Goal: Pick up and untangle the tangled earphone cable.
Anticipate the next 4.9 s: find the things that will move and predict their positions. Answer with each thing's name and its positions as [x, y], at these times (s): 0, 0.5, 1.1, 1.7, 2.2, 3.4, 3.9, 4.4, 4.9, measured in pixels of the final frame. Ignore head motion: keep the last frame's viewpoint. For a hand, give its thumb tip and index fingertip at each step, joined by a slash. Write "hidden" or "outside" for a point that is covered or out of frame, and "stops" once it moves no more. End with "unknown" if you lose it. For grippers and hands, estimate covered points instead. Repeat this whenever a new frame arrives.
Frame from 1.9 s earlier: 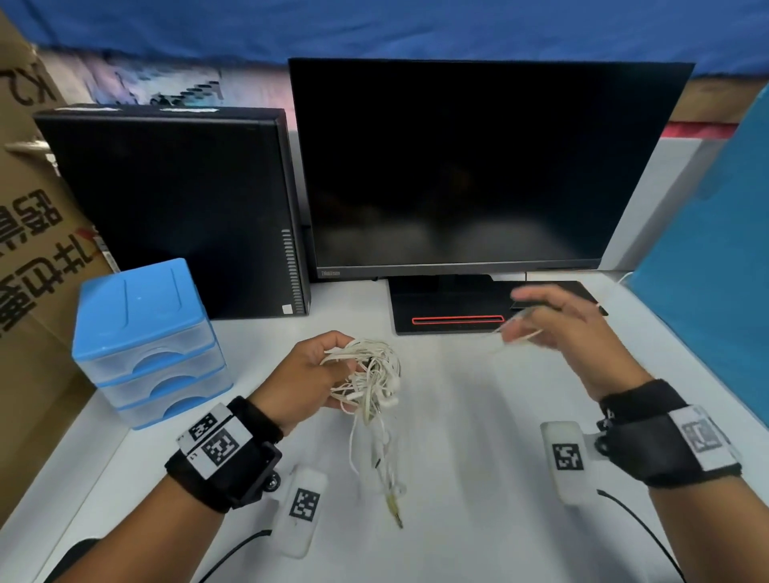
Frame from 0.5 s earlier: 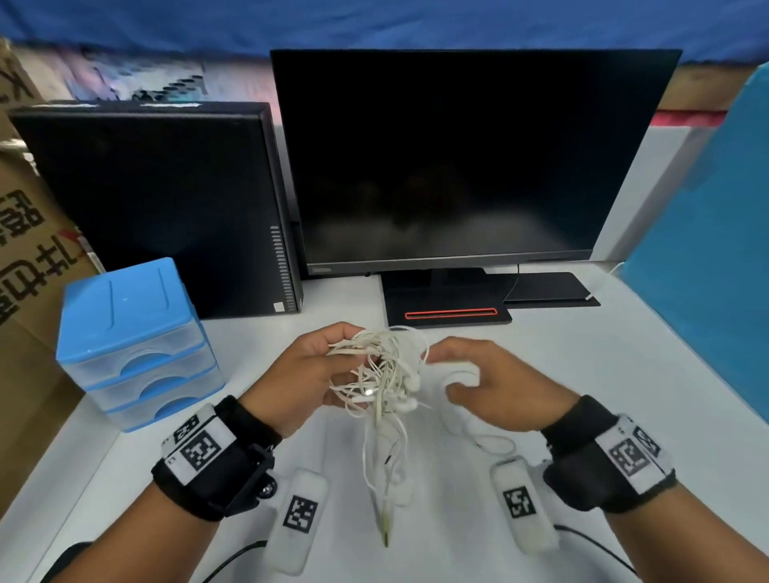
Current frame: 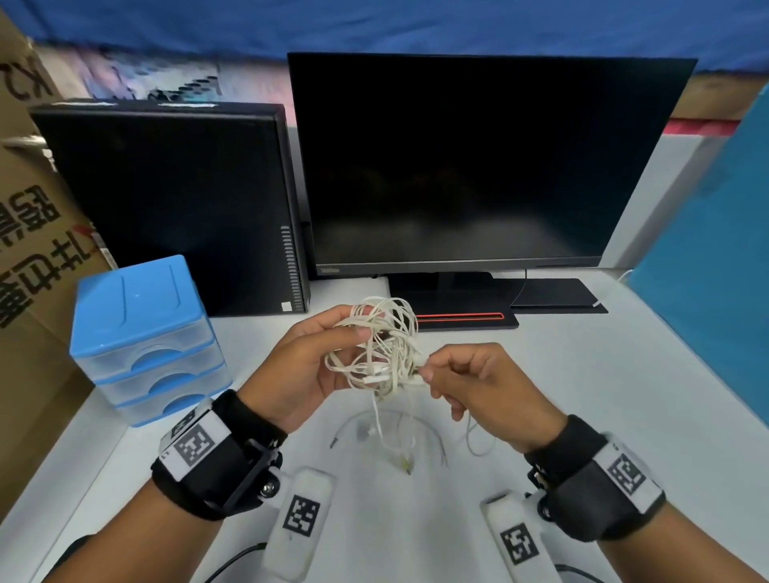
tangled white earphone cable: [382, 346] [397, 372] [394, 389] [396, 391] [401, 399] [433, 364] [382, 394] [389, 435] [394, 421]
left hand: [370, 338]/[388, 322] [389, 409]/[407, 331] [396, 373]/[393, 358] [387, 354]/[400, 352] [392, 367]/[395, 374] [374, 368]/[377, 381] [354, 336]/[361, 334] [411, 369]/[416, 356] [392, 388]/[388, 395]
right hand: [422, 371]/[419, 383] [423, 376]/[416, 370] [418, 373]/[414, 373] [417, 373]/[417, 370] [416, 365]/[418, 363] [607, 244]/[588, 251] [598, 252]/[586, 288] [416, 354]/[411, 395] [506, 280]/[503, 327]

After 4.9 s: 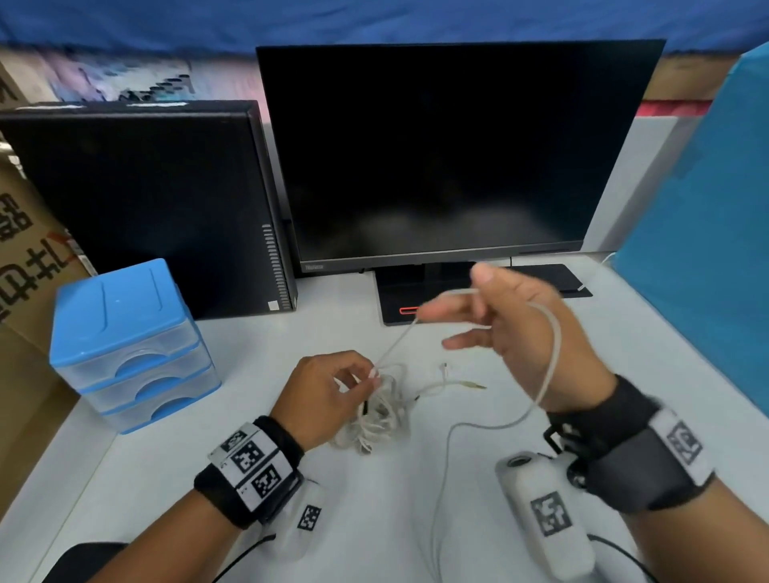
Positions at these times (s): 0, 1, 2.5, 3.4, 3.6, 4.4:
tangled white earphone cable: [380, 411] [387, 406] [407, 365] [390, 367] [394, 359] [410, 362]
left hand: [380, 380]/[375, 386] [381, 354]/[392, 354] [391, 365]/[389, 361] [370, 339]/[369, 334] [369, 343]/[368, 336] [379, 349]/[370, 341]
right hand: [481, 266]/[481, 313] [398, 378]/[384, 370] [417, 342]/[415, 350] [400, 353]/[402, 347] [431, 347]/[441, 350] [428, 348]/[434, 348]

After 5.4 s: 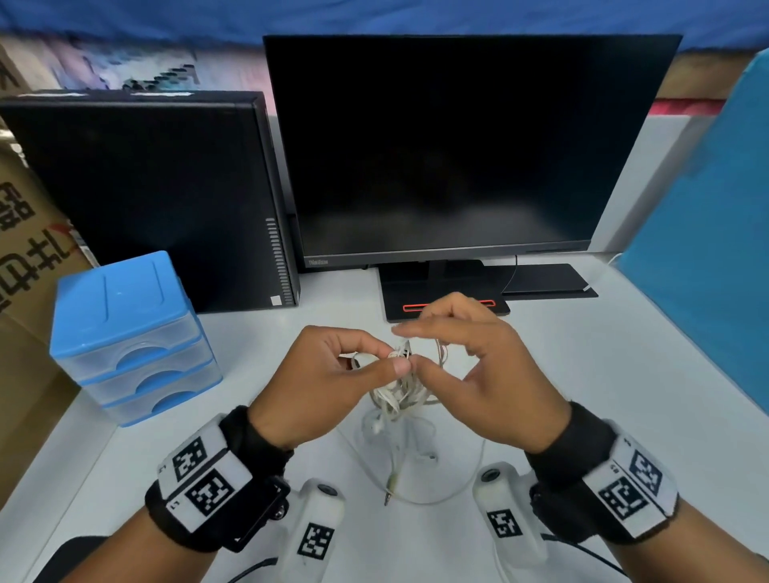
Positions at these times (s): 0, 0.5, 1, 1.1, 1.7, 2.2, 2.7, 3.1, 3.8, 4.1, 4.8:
tangled white earphone cable: [398, 391] [412, 384] [414, 371] [402, 360] [362, 345] [327, 368] [397, 397] [352, 374] [331, 358] [343, 368] [391, 378]
left hand: [404, 360]/[399, 364] [382, 343]/[387, 360] [370, 347]/[373, 365] [353, 341]/[357, 357] [312, 329]/[318, 344] [295, 323]/[298, 338] [383, 345]/[380, 359] [334, 327]/[333, 348] [296, 278]/[304, 298] [311, 281]/[324, 300] [363, 316]/[384, 360]
right hand: [412, 360]/[396, 336] [429, 326]/[428, 330] [501, 269]/[479, 302] [516, 261]/[519, 273] [600, 280]/[596, 265] [606, 265]/[597, 244] [394, 374]/[395, 368] [565, 234]/[547, 240] [503, 373]/[480, 343] [397, 398]/[384, 344] [425, 335]/[419, 336]

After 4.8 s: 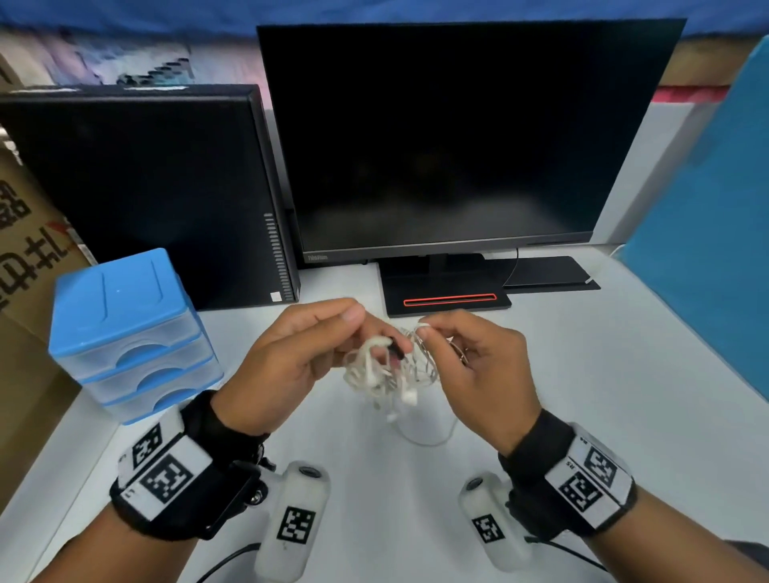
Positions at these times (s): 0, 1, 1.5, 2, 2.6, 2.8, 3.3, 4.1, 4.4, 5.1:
tangled white earphone cable: [392, 373] [380, 366] [369, 410] [267, 360] [281, 365] [334, 378] [393, 387] [394, 396] [406, 397] [328, 335]
left hand: [363, 311]/[384, 355] [340, 312]/[343, 322] [373, 335]/[373, 344] [277, 296]/[279, 307] [283, 299]/[288, 307] [335, 321]/[338, 328] [375, 323]/[371, 330] [389, 338]/[389, 341] [408, 365]/[400, 361] [354, 320]/[362, 313]
right hand: [426, 329]/[420, 331] [417, 400]/[439, 408] [485, 296]/[482, 300] [665, 247]/[661, 240] [554, 307]/[540, 298] [476, 319]/[462, 302] [399, 365]/[401, 360] [408, 353]/[411, 356] [411, 342]/[417, 346] [381, 382]/[390, 384]

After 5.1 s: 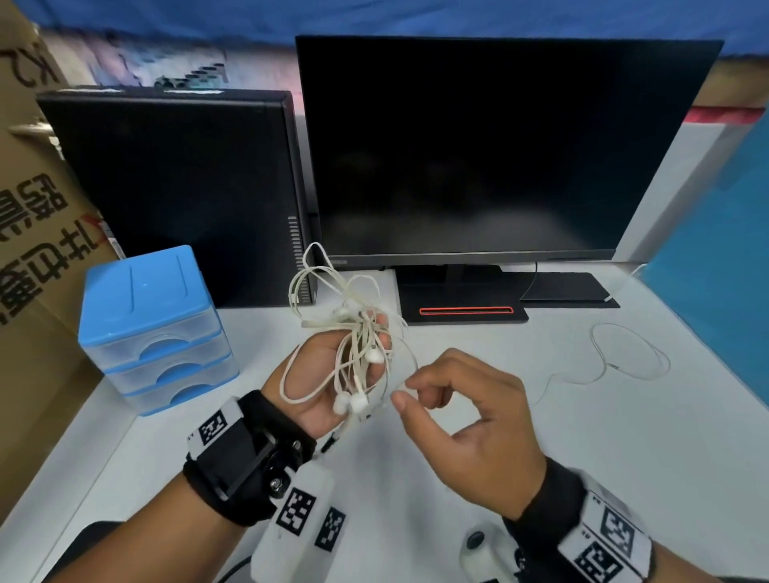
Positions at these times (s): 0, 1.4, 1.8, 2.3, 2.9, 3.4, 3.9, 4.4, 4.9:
tangled white earphone cable: [351, 340] [392, 367] [397, 368] [400, 366] [430, 375] [417, 379] [439, 362] [423, 380] [427, 360]
left hand: [377, 326]/[386, 320] [408, 346]/[413, 339] [410, 350]/[425, 345] [413, 345]/[415, 335] [411, 377]/[431, 331] [417, 354]/[425, 351] [431, 378]/[415, 380] [411, 356]/[418, 359] [396, 338]/[401, 366]
right hand: [403, 391]/[411, 394] [411, 373]/[402, 350] [415, 372]/[399, 333] [416, 367]/[416, 356] [440, 343]/[443, 363] [446, 335]/[458, 357] [452, 326]/[458, 350] [454, 331]/[459, 353] [492, 305]/[497, 326]

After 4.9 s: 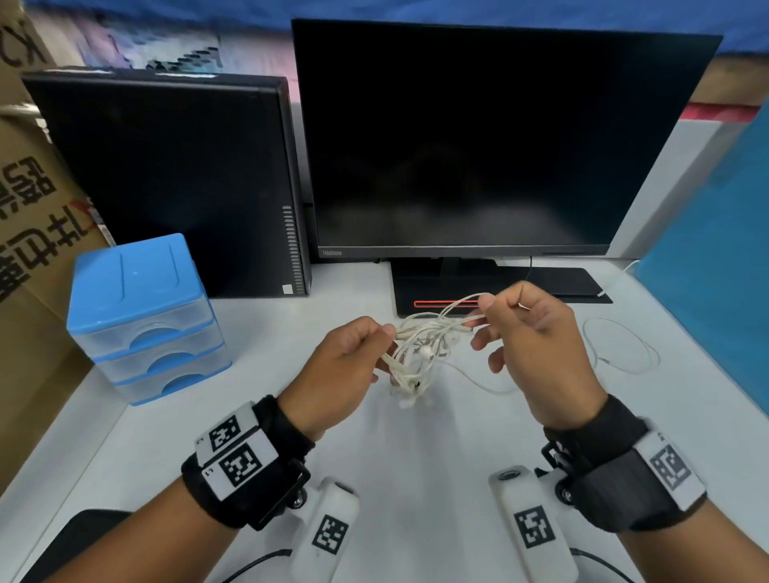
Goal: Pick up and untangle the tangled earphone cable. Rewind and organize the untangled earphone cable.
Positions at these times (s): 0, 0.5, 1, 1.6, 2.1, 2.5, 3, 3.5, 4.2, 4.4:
tangled white earphone cable: [421, 351] [403, 378] [409, 359] [419, 364] [423, 377] [413, 375] [382, 385] [370, 391] [336, 352] [400, 284]
left hand: [389, 328]/[394, 356] [401, 348]/[376, 356] [416, 353]/[391, 318] [398, 368]/[420, 355] [415, 373]/[421, 378] [395, 358]/[398, 374] [401, 415]/[387, 348] [364, 405]/[372, 367] [311, 356]/[314, 353] [379, 316]/[369, 251]
right hand: [486, 297]/[491, 317] [442, 333]/[442, 354] [450, 320]/[455, 342] [451, 317]/[462, 334] [461, 311]/[463, 325] [460, 310]/[465, 328] [417, 361]/[415, 383] [410, 381]/[419, 400] [528, 200]/[532, 213] [515, 172]/[518, 191]

